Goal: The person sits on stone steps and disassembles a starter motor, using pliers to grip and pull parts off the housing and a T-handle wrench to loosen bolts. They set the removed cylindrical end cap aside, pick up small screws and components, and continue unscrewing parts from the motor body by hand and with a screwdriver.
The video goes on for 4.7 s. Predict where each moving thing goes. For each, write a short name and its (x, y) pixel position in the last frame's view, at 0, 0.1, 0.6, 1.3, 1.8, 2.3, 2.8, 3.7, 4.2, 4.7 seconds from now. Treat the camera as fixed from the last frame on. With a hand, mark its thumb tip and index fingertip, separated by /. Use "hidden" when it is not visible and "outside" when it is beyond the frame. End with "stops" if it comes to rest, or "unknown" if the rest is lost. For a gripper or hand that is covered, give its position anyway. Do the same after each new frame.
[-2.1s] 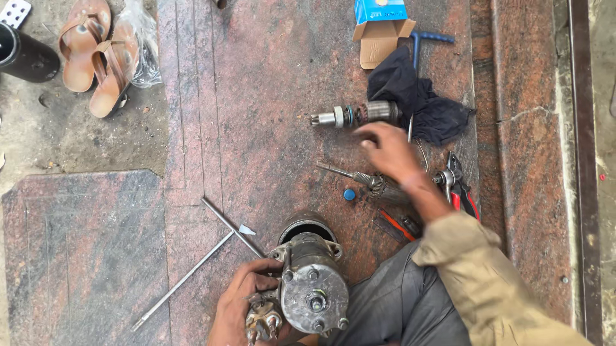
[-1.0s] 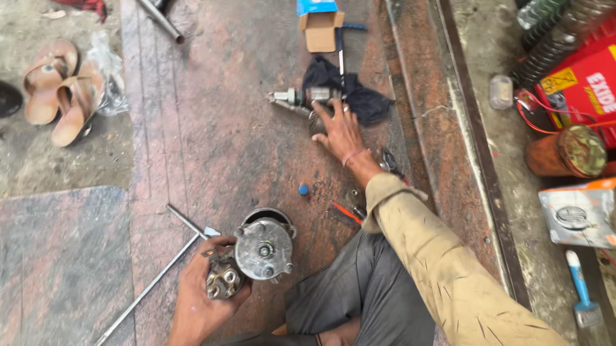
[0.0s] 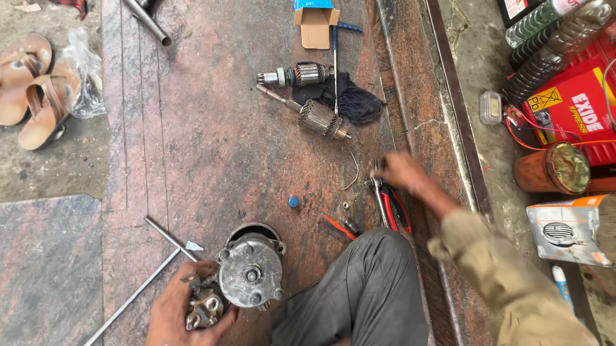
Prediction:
long steel T-handle wrench: (144, 284) (144, 284) (147, 284) (66, 299) (476, 312) (405, 264) (358, 272) (345, 308) outside outside
left hand: (236, 308)/(217, 273) (237, 308)/(219, 274) (140, 310)/(127, 285) outside outside outside outside/(178, 296) (216, 311)/(206, 247) stops
right hand: (366, 176)/(379, 167) (371, 209)/(386, 182) (364, 220)/(378, 206) outside/(329, 316) (489, 312)/(604, 243) (371, 276)/(446, 234) (305, 314)/(395, 275) outside unknown

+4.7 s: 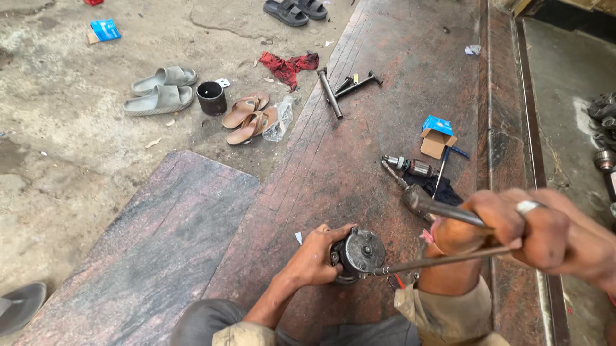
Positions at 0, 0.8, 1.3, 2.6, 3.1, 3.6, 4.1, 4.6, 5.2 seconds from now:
starter motor: (358, 254) (356, 261) (356, 266) (353, 268) (357, 270) (355, 266) (356, 264) stops
long steel T-handle wrench: (462, 257) (494, 261) (515, 294) (536, 290) (477, 244) (415, 203) (412, 182) (409, 189) (396, 207)
left hand: (338, 268)/(353, 225) (335, 272)/(353, 231) (338, 276)/(350, 220) (341, 285)/(343, 225) (346, 287)/(359, 229) stops
right hand: (593, 304)/(522, 257) (490, 261)/(451, 264) (607, 298)/(537, 201) outside/(600, 218) (556, 118)/(584, 182) (467, 104)/(465, 153) (477, 77)/(460, 111) (520, 110)/(463, 133) (475, 154)/(417, 166)

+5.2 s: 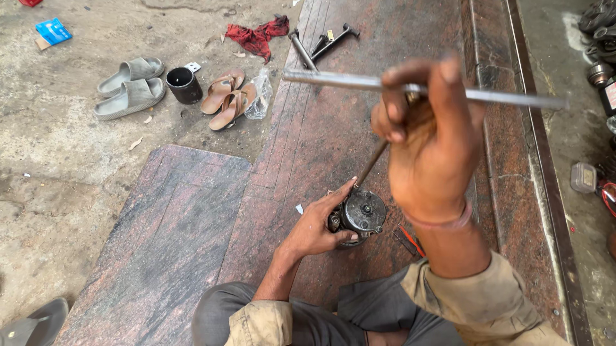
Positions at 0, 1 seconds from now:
long steel T-handle wrench: (383, 144) (425, 113)
left hand: (352, 240)/(352, 177) (336, 221)/(352, 181)
right hand: (458, 67)/(399, 96) (455, 69)/(471, 98)

